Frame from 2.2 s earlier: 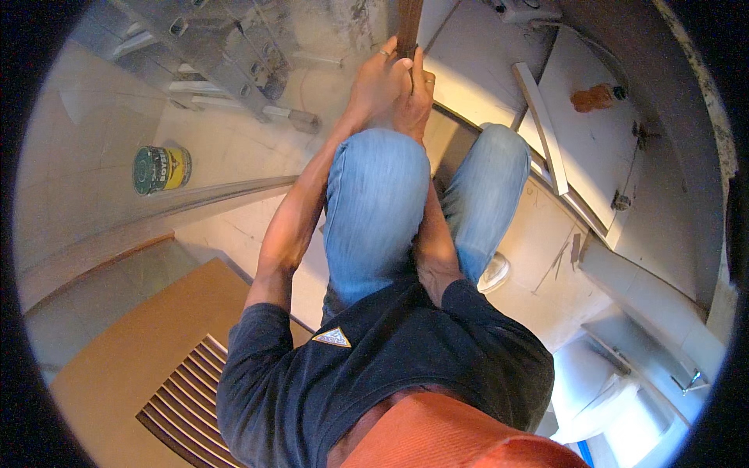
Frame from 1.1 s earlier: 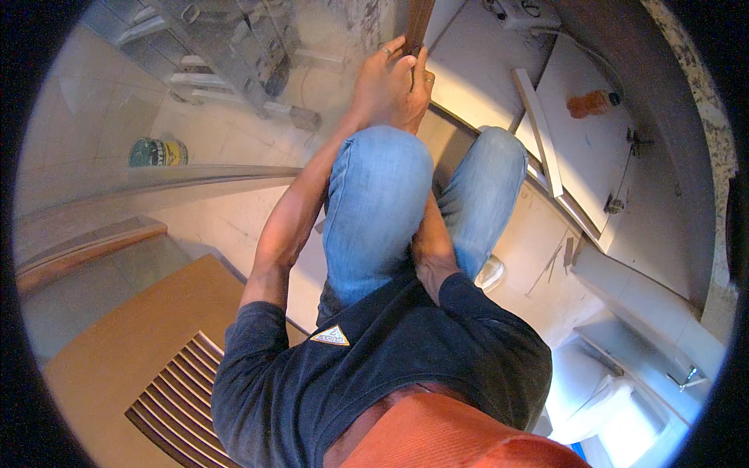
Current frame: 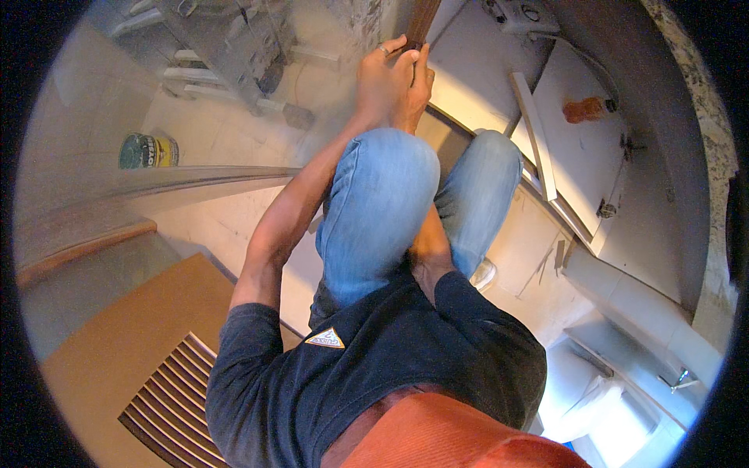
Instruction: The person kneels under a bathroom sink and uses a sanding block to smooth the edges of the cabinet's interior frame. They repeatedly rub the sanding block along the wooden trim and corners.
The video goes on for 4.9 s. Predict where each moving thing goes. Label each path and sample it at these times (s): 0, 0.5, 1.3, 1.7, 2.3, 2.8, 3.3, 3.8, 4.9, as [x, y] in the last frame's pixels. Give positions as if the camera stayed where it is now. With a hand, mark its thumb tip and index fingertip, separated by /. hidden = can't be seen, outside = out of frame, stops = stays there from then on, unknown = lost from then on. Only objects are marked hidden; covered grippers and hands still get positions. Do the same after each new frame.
flat dark sanding/scraping tool with wrapped grip: [415, 47] [417, 66] [396, 59] [400, 58] [399, 58] [415, 59] [415, 55] [416, 51] [418, 44]
left hand: [414, 56]/[400, 41] [408, 63]/[402, 41] [391, 63]/[396, 49] [392, 65]/[393, 48] [399, 69]/[400, 51] [407, 77]/[408, 58] [408, 70]/[406, 55] [413, 64]/[407, 55] [415, 57]/[410, 48]
right hand: [401, 60]/[427, 46] [410, 79]/[419, 66] [384, 85]/[404, 63] [385, 85]/[408, 62] [388, 85]/[407, 65] [400, 86]/[417, 66] [403, 82]/[421, 59] [389, 75]/[419, 57] [401, 69]/[423, 49]

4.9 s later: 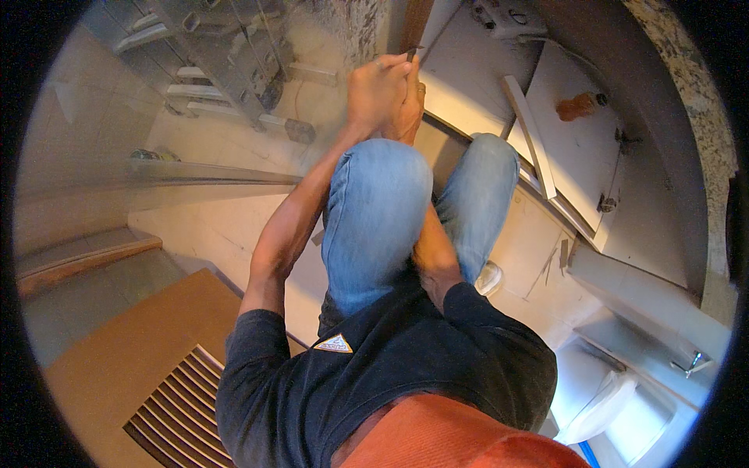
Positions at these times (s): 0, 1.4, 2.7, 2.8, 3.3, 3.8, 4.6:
flat dark sanding/scraping tool with wrapped grip: [411, 54] [418, 44] [419, 36] [420, 33] [427, 32] [421, 29] [423, 21]
left hand: [409, 66]/[404, 59] [415, 55]/[411, 49] [412, 47]/[409, 43] [414, 44]/[411, 41] [420, 41]/[416, 38] [416, 44]/[411, 35] [418, 35]/[413, 30]
right hand: [397, 79]/[416, 59] [408, 69]/[423, 49] [404, 61]/[426, 39] [401, 59]/[425, 38] [419, 54]/[433, 36] [406, 59]/[426, 33] [404, 51]/[428, 27]

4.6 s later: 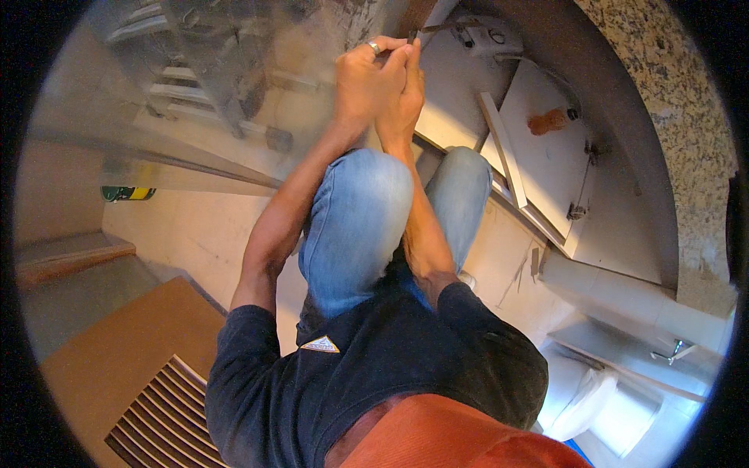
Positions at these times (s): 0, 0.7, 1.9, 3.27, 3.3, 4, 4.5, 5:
flat dark sanding/scraping tool with wrapped grip: [412, 37] [416, 30] [428, 10] [432, 2] [433, 1] outside outside outside
left hand: [407, 51]/[402, 46] [409, 45]/[405, 40] [425, 21]/[421, 21] [430, 11]/[426, 10] [430, 11]/[426, 9] [428, 4]/[425, 6] outside outside
right hand: [392, 65]/[415, 44] [398, 62]/[419, 39] [399, 39]/[428, 17] [402, 33]/[435, 9] [401, 34]/[433, 9] [407, 24]/[435, 1] [411, 22]/[439, 0] [400, 15]/outside

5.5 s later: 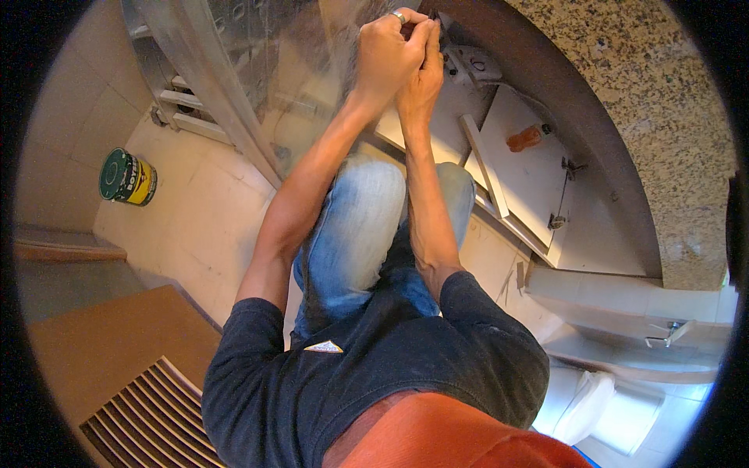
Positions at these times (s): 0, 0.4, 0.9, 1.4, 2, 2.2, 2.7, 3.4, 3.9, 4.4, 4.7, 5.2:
flat dark sanding/scraping tool with wrapped grip: [433, 16] [433, 16] [423, 96] [422, 105] [419, 83] [423, 49] [422, 34] [427, 30] [437, 69] [435, 116] [433, 120] [420, 126]
left hand: [429, 23]/[426, 24] [429, 25]/[428, 21] [426, 14]/outside [421, 10]/outside [402, 24]/[397, 7] [402, 31]/[398, 12] [418, 29]/[407, 12] [422, 22]/[417, 11] [415, 40]/[400, 18] [396, 84]/[375, 72] [390, 78]/[378, 72] [374, 119]/[367, 94]
right hand: [407, 45]/[433, 26] [418, 45]/[426, 32] [417, 106]/[425, 94] [418, 111]/[425, 98] [413, 98]/[427, 80] [410, 67]/[432, 46] [407, 53]/[431, 34] [416, 48]/[432, 30] [430, 78]/[437, 65] [427, 123]/[435, 112] [425, 125]/[434, 114] [416, 129]/[420, 122]

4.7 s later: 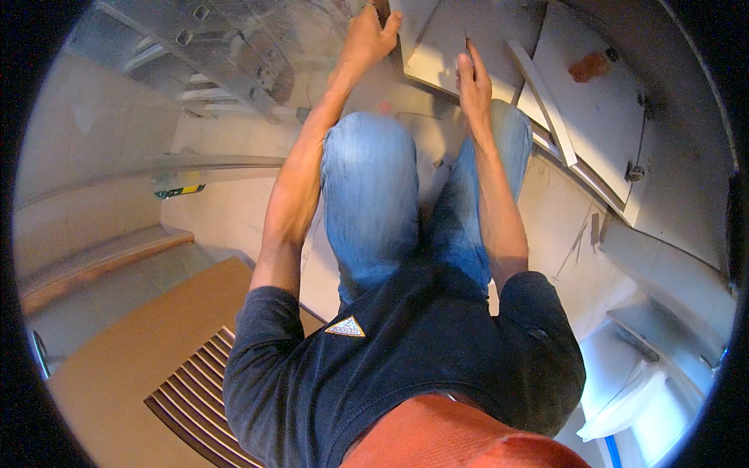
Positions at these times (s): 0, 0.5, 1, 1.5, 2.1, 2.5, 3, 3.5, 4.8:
flat dark sanding/scraping tool with wrapped grip: [468, 51] [455, 60] [432, 91] [410, 80] [415, 96] [425, 108] [426, 114] [418, 83] [427, 63]
left hand: [397, 15]/[384, 11] [397, 62]/[384, 36] [396, 90]/[395, 71] [400, 87]/[390, 67] [395, 90]/[401, 84] [399, 82]/[398, 80] [404, 94]/[409, 90] [397, 92]/[394, 55] [420, 82]/[407, 38]
right hand: [459, 59]/[469, 44] [449, 65]/[455, 55] [435, 80]/[421, 88] [406, 95]/[417, 77] [418, 91]/[409, 97] [428, 147]/[433, 109] [396, 85]/[413, 63] [400, 62]/[412, 46] [412, 69]/[419, 54]

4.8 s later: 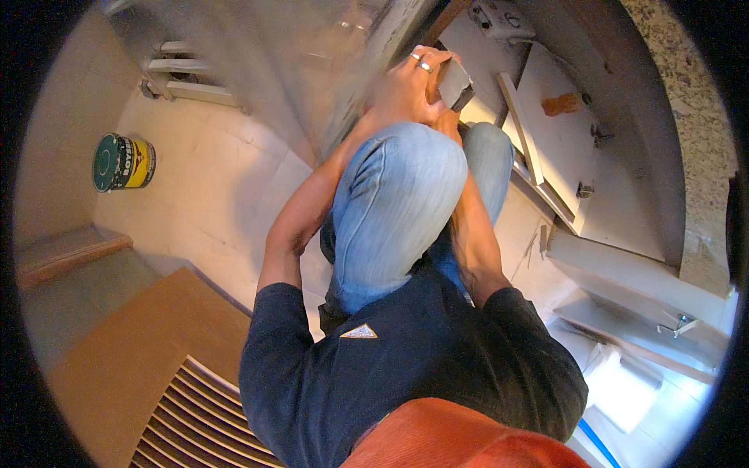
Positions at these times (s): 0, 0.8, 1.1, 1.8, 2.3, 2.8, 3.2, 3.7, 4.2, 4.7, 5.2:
flat dark sanding/scraping tool with wrapped grip: [453, 82] [445, 94] [445, 87] [443, 90] [446, 93] [443, 93] [438, 92] [436, 88] [441, 87] [406, 122] [408, 131]
left hand: [443, 98]/[449, 55] [442, 102]/[447, 67] [442, 99]/[448, 64] [436, 101]/[445, 68] [441, 100]/[445, 71] [438, 96]/[445, 69] [426, 102]/[438, 71] [426, 106]/[439, 67] [425, 107]/[442, 75] [400, 101]/[393, 105] [408, 100]/[398, 96]
right hand: [435, 83]/[441, 71] [431, 78]/[435, 64] [438, 64]/[436, 51] [425, 71]/[440, 52] [429, 67]/[442, 50] [424, 61]/[435, 48] [416, 68]/[427, 55] [416, 68]/[432, 52] [418, 74]/[439, 56] [395, 121]/[405, 107] [420, 123]/[425, 105]

